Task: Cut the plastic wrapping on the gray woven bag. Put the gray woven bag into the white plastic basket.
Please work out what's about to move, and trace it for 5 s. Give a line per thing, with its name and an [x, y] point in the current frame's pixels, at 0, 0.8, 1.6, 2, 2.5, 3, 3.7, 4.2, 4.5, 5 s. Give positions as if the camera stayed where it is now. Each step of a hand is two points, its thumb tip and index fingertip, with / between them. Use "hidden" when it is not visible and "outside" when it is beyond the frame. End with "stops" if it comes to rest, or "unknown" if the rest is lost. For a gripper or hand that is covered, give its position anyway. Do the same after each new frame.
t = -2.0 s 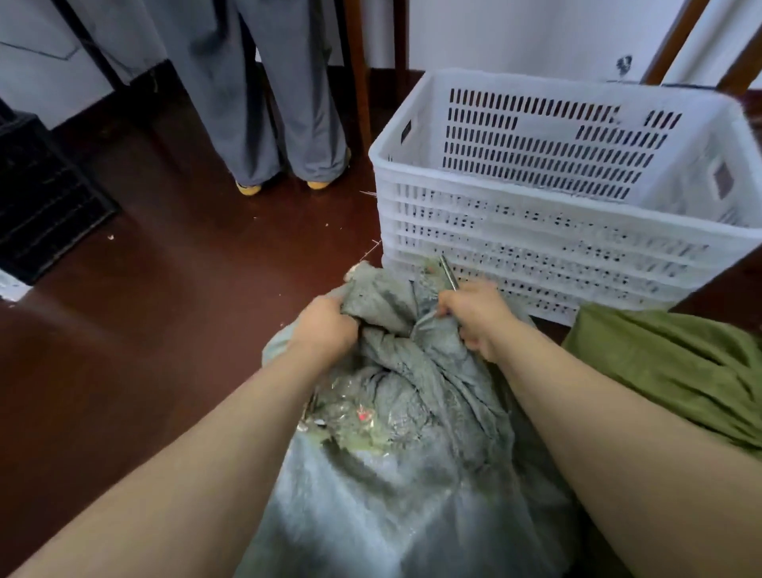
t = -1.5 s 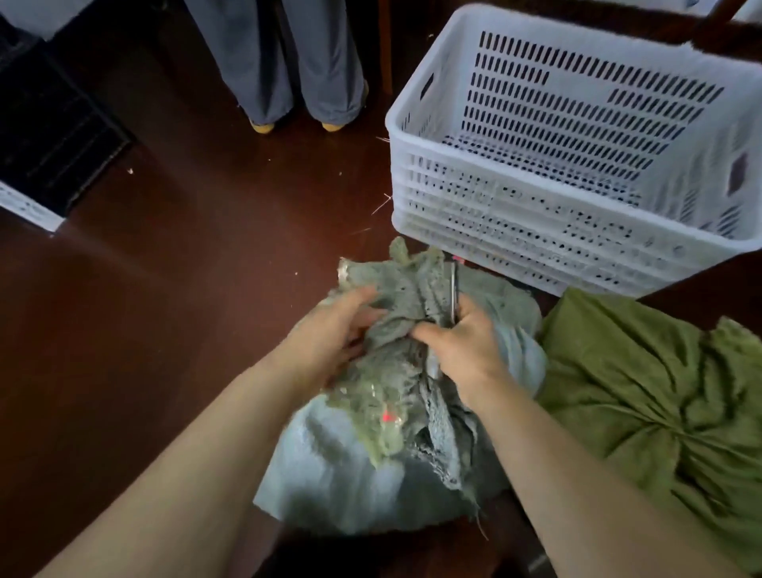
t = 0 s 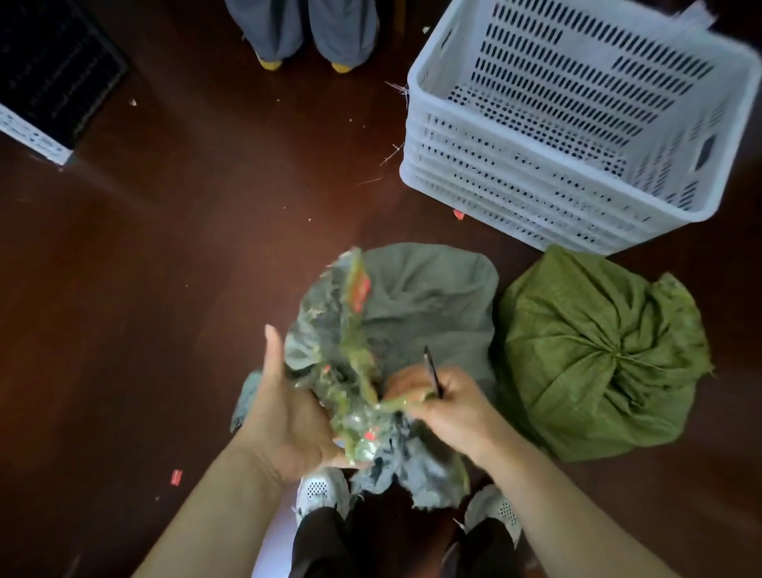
gray woven bag: [393, 352] [373, 340] [369, 347] [371, 341] [386, 336] [397, 327] [391, 333] [305, 165] outside outside
slim metal cutter: [433, 373] [476, 398] [428, 375] [518, 338] [499, 343] [495, 323] [487, 289] outside hidden hidden
left hand: [291, 328]/[377, 369] [344, 434]/[371, 363] [321, 317]/[413, 377] [317, 436]/[268, 375] [314, 338]/[319, 300] [361, 364]/[361, 373] [318, 387]/[318, 383] [160, 139]/[218, 161] outside outside
right hand: [391, 407]/[383, 404] [490, 335]/[422, 388] [357, 432]/[396, 383] [461, 360]/[466, 358] [463, 355]/[468, 354] [368, 309]/[403, 328] [433, 314]/[443, 313] outside unknown

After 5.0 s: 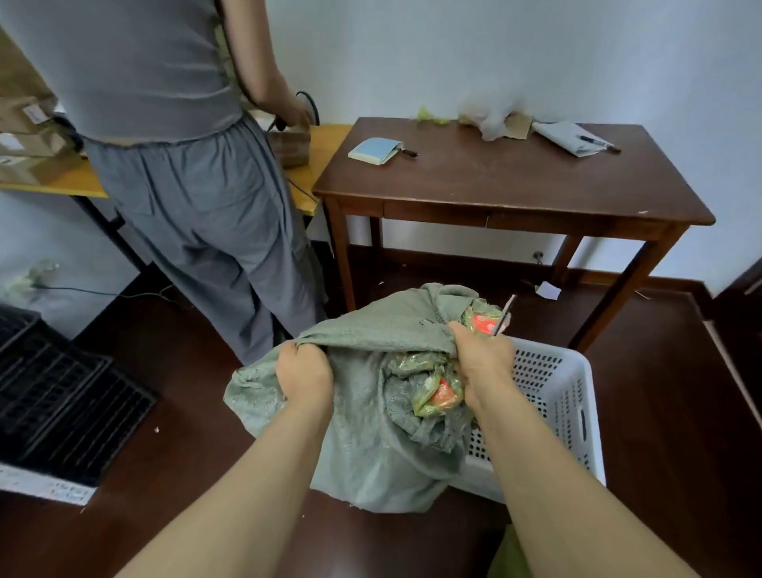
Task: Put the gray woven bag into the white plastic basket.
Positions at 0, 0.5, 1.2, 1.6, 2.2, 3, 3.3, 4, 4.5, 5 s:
gray woven bag: [369, 393] [395, 346] [432, 351] [449, 360] [449, 365] [437, 357] [440, 360] [447, 309] [458, 291] [447, 280]
slim metal cutter: [504, 316] [495, 310] [507, 337] [532, 354] [514, 356] [466, 321] [472, 326] [494, 289] [507, 274] [500, 253]
left hand: [302, 356]/[315, 348] [352, 312]/[356, 312] [411, 308]/[405, 312] [422, 319]/[420, 318] [425, 323]/[426, 320] [386, 322]/[358, 329] [387, 335]/[395, 337] [415, 269]/[416, 270] [421, 235]/[425, 245] [416, 224]/[419, 240]
right hand: [444, 325]/[458, 330] [455, 314]/[463, 317] [485, 335]/[494, 351] [515, 348]/[529, 373] [515, 367]/[514, 371] [453, 335]/[453, 334] [455, 336]/[457, 340] [478, 301]/[480, 302] [488, 283]/[487, 285] [480, 261]/[481, 269]

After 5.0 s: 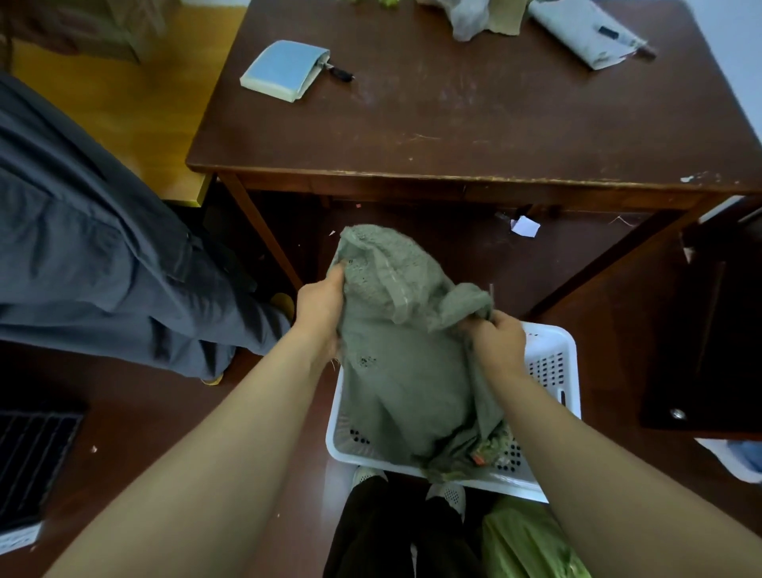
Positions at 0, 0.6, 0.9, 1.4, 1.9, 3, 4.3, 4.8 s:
gray woven bag: [411, 355] [404, 372] [410, 382] [406, 381] [412, 377] [444, 371] [438, 384] [459, 381]
slim metal cutter: [492, 301] [451, 372] [507, 414] [449, 381] [432, 361] [504, 315] [492, 351] [539, 355]
left hand: [355, 260]/[362, 282] [406, 386]/[408, 389] [381, 405]/[376, 399] [373, 419]/[373, 419] [384, 407]/[387, 346] [427, 346]/[420, 335] [377, 363]/[371, 366] unknown
right hand: [460, 312]/[463, 328] [418, 391]/[428, 392] [464, 409]/[461, 418] [429, 393]/[430, 389] [423, 378]/[423, 384] [478, 328]/[477, 327] [464, 377]/[472, 374] [502, 363]/[504, 365]

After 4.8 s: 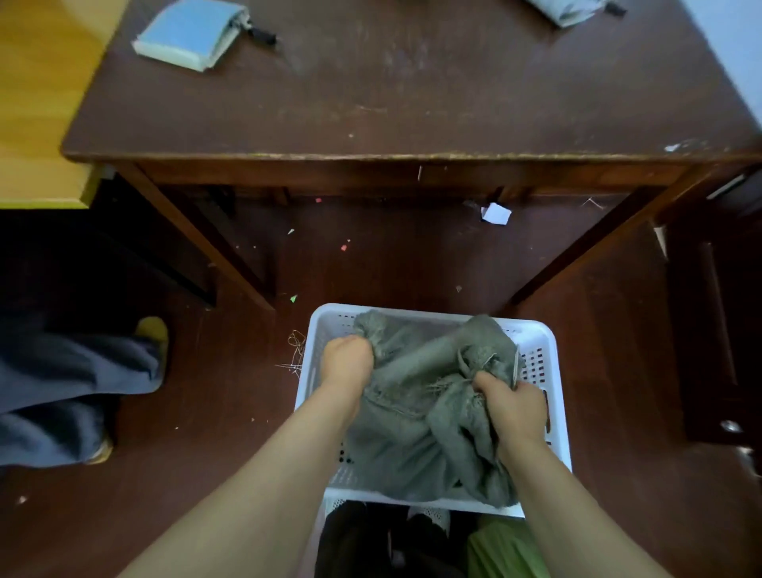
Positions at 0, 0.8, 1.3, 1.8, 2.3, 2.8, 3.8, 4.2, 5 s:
gray woven bag: [423, 405] [406, 434] [379, 417] [345, 410] [338, 411] [356, 404] [372, 398] [391, 416] [373, 432]
slim metal cutter: [517, 367] [522, 386] [493, 345] [359, 356] [419, 402] [410, 396] [467, 355] [476, 397] [428, 361]
pile of assorted parcels: hidden hidden hidden hidden hidden hidden [471, 344] [447, 364] [447, 364]
right hand: [473, 380]/[475, 382] [486, 396]/[486, 406] [454, 364]/[456, 375] [325, 382]/[325, 390] [409, 420]/[408, 411] [397, 409]/[398, 414] [450, 359]/[442, 369] [457, 402]/[455, 415] [413, 383]/[412, 386]

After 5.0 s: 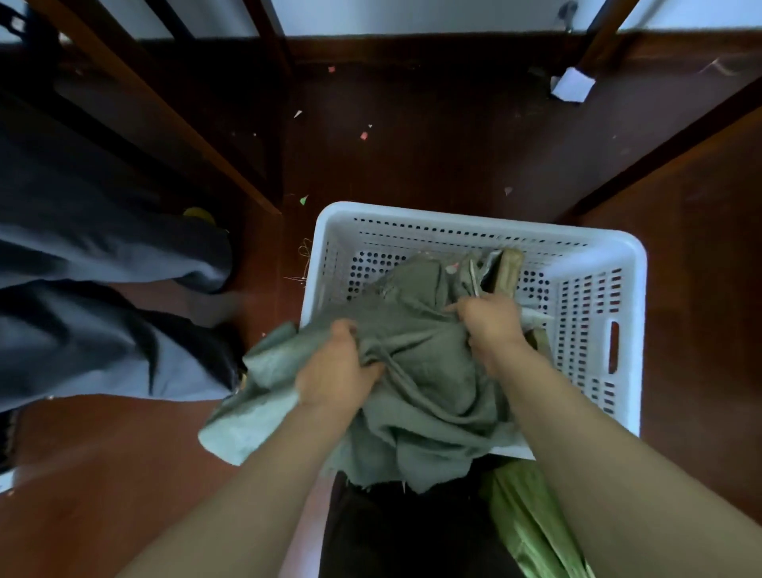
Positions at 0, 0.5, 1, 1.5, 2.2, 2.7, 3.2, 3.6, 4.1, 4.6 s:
gray woven bag: [393, 369] [414, 362] [427, 330] [438, 344] [424, 352] [431, 332] [497, 292] [507, 338] [508, 382] [588, 383]
slim metal cutter: [474, 279] [538, 277] [640, 267] [599, 328] [563, 287] [622, 262] outside outside outside hidden
left hand: [385, 355]/[355, 323] [351, 302]/[358, 301] [415, 221]/[433, 194] [473, 273]/[498, 245] [381, 393]/[357, 309] [343, 221]/[362, 228] [357, 88]/[437, 108] [471, 213]/[493, 213] [389, 366]/[362, 218] [386, 243]/[390, 286]
right hand: [450, 309]/[449, 312] [491, 278]/[508, 298] [563, 282]/[565, 306] [564, 333]/[559, 336] [517, 320]/[517, 311] [509, 284]/[523, 310] [634, 227]/[632, 263] [653, 282]/[637, 315] [628, 192]/[720, 213] unknown

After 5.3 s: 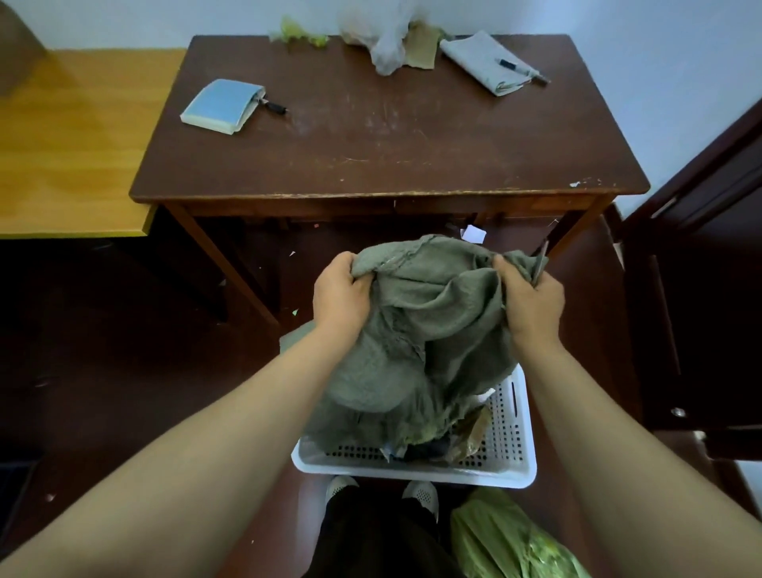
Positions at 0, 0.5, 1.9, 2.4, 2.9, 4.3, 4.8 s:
gray woven bag: [417, 340] [392, 364] [454, 297] [484, 260] [477, 273] [394, 290] [401, 293]
slim metal cutter: [539, 262] [443, 302] [574, 235] [589, 242] [604, 248] [611, 142] [593, 129]
left hand: [362, 267]/[369, 268] [412, 293]/[419, 290] [420, 358]/[383, 295] [396, 259]/[396, 251] [399, 250]/[387, 234] [262, 154]/[292, 163] [401, 160]/[396, 146]
right hand: [495, 257]/[494, 272] [403, 344]/[411, 287] [500, 240]/[499, 244] [558, 235]/[573, 227] [568, 225]/[563, 245] [525, 211]/[551, 199] [498, 165]/[501, 136]

